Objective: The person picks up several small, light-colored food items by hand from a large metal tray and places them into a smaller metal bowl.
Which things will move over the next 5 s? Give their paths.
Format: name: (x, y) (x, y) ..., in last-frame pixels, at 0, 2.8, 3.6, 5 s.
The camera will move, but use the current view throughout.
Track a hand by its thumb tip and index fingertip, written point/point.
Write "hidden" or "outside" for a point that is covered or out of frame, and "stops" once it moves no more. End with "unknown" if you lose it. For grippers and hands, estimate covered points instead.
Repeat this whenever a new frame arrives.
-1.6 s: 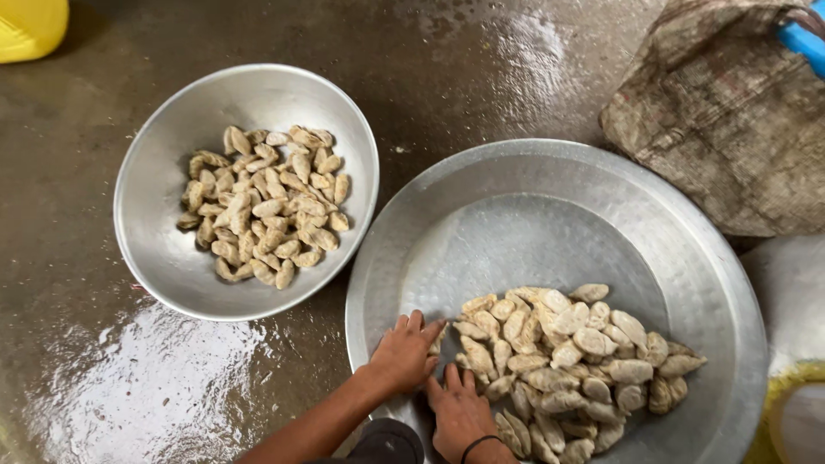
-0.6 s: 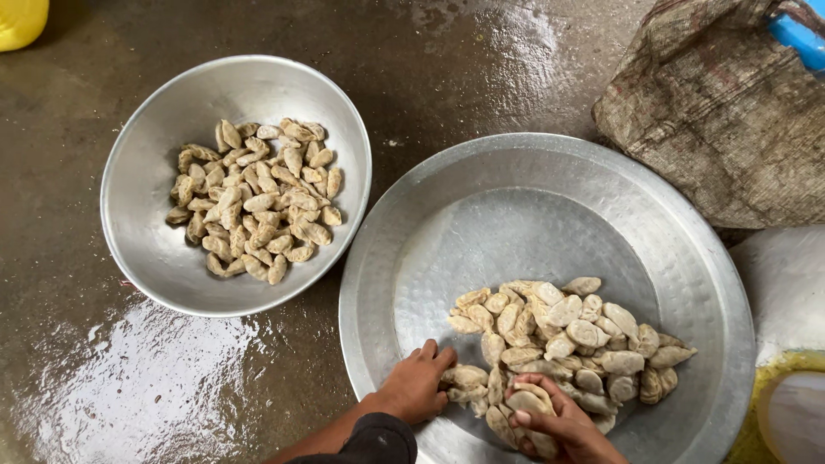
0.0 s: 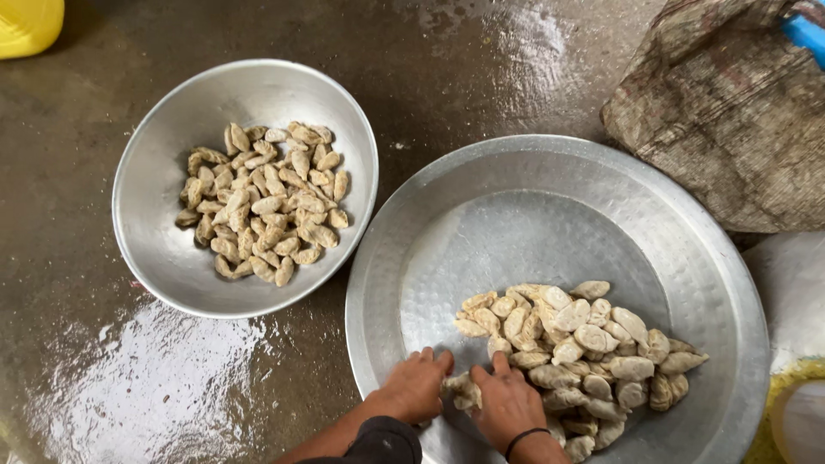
first handful of pale dumplings: (464, 392) (351, 248) (602, 314) (452, 295)
left hand: (435, 404)/(446, 369) (332, 244)/(339, 211) (576, 314)/(584, 291) (446, 272)/(458, 267)
right hand: (474, 413)/(474, 382) (465, 317)/(474, 295) (594, 316)/(596, 287) (524, 299)/(527, 275)

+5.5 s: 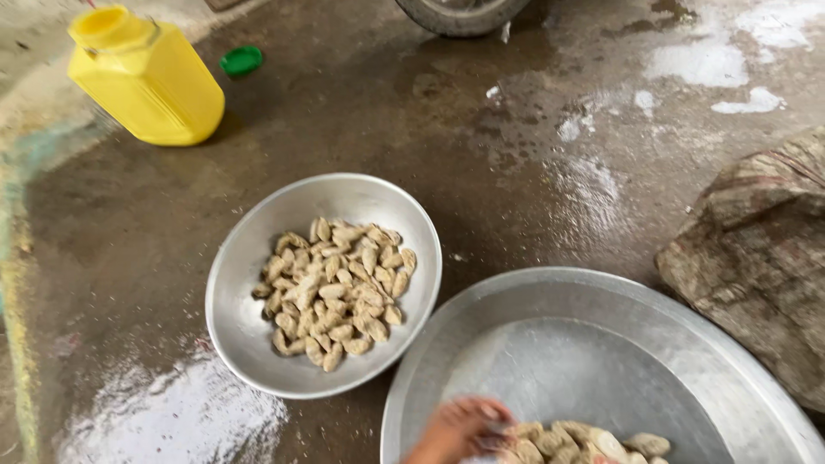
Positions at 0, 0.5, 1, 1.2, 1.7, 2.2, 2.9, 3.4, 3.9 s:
first handful of pale dumplings: (496, 446) outside outside outside (635, 453) (571, 408) (371, 302) hidden hidden
left hand: (496, 414)/(501, 414) (605, 455)/(626, 454) (648, 453)/(670, 451) (646, 447)/(665, 441) (606, 409)/(637, 401) (552, 399)/(568, 376) (346, 291)/(336, 284) (400, 308)/(414, 307) outside/(640, 401)
right hand: (569, 456)/(579, 423) outside/(627, 443) outside outside outside (589, 411)/(580, 395) (396, 284)/(395, 292) (518, 388)/(514, 387) outside

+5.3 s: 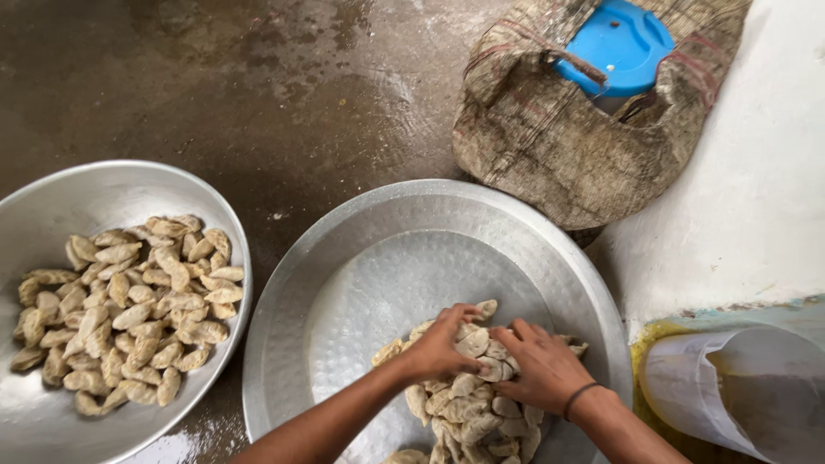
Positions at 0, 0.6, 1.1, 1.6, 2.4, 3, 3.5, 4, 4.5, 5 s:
second handful of pale dumplings: (481, 348) (490, 316) (484, 290) (146, 313) (34, 327) (39, 314) (47, 313) (73, 319) (79, 320) (69, 323)
left hand: (486, 372)/(481, 316) (483, 292)/(481, 291) (473, 273)/(472, 259) (104, 314)/(97, 276) (31, 323)/(16, 288) (25, 320)/(14, 290) (48, 319)/(21, 295) (39, 326)/(42, 332) (44, 332)/(67, 324) (43, 331)/(57, 312)
right hand: (502, 396)/(493, 337) (501, 340)/(498, 310) (490, 302)/(487, 279) (151, 318)/(161, 293) (57, 317)/(79, 299) (62, 306)/(87, 304) (74, 286)/(92, 297) (103, 292)/(107, 273) (122, 287)/(129, 270) (120, 273)/(128, 269)

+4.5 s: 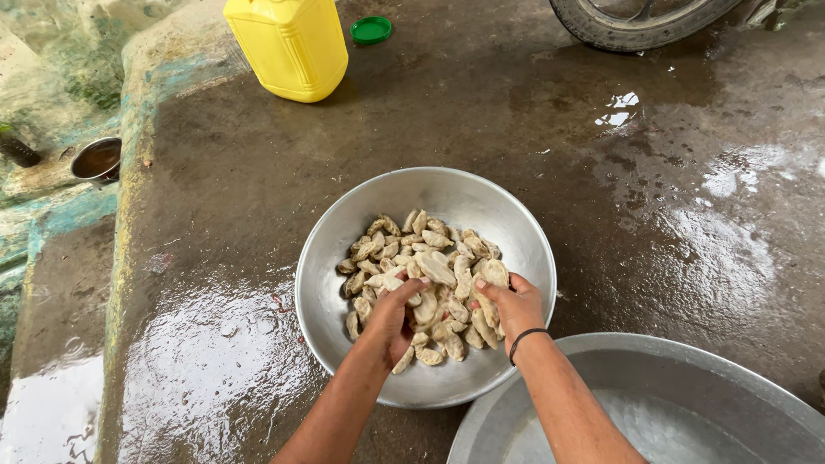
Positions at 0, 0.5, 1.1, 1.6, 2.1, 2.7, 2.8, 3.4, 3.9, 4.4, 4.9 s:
left hand: (426, 283)/(428, 283) (434, 285)/(429, 272) (434, 287)/(429, 272) (443, 287)/(437, 293) (445, 292)/(448, 285) (426, 291)/(439, 269) (424, 288)/(442, 268) (427, 267)/(449, 271) (441, 306)/(447, 259) (431, 293)/(424, 263) (437, 296)/(425, 253)
right hand: (478, 286)/(482, 275) (484, 277)/(483, 275) (480, 282)/(486, 268) (456, 294)/(453, 264) (479, 281)/(481, 254) (440, 329)/(446, 291) (443, 328)/(446, 291) (438, 313)/(446, 299) (454, 297)/(460, 281) (486, 279)/(484, 261) (451, 308)/(457, 306)

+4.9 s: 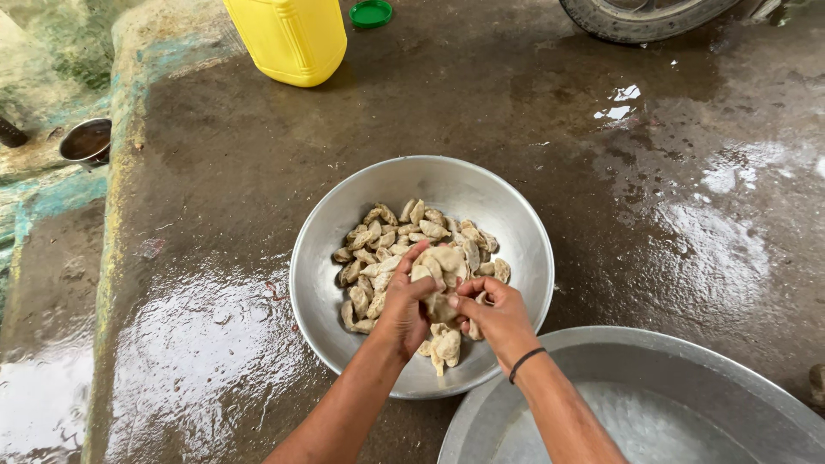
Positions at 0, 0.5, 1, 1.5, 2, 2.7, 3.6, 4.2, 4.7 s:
second handful of pale dumplings: (438, 286) (442, 290) (443, 294) (447, 300) (458, 291) (465, 285) (458, 283) stops
left hand: (437, 288)/(425, 244) (436, 279)/(431, 239) (440, 287)/(438, 248) (430, 283)/(428, 242) (473, 306)/(466, 274) (467, 306)/(465, 260) (454, 294)/(449, 264) (443, 273)/(441, 260) (444, 286)/(446, 248)
right hand: (451, 300)/(458, 299) (446, 323)/(451, 297) (451, 326)/(454, 301) (455, 325)/(454, 297) (478, 288)/(472, 289) (497, 275)/(485, 270) (473, 284)/(471, 272) (474, 288)/(481, 266) (454, 289)/(457, 273)

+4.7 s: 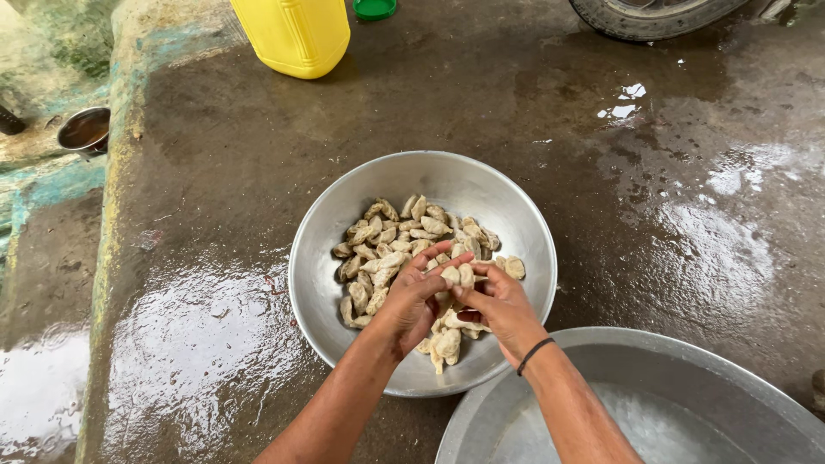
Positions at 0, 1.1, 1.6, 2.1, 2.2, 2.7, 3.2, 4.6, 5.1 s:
second handful of pale dumplings: (458, 277) (465, 288) (468, 291) (471, 292) (468, 296) (429, 318) (459, 318) hidden hidden
left hand: (447, 283)/(448, 244) (454, 293)/(456, 277) (459, 295)/(459, 276) (455, 291)/(456, 278) (448, 291)/(451, 280) (407, 299)/(414, 301) (506, 350)/(513, 345) outside outside
right hand: (456, 287)/(459, 269) (474, 295)/(477, 275) (469, 288)/(472, 273) (480, 296)/(476, 270) (480, 301)/(474, 272) (473, 308)/(470, 287) outside outside outside

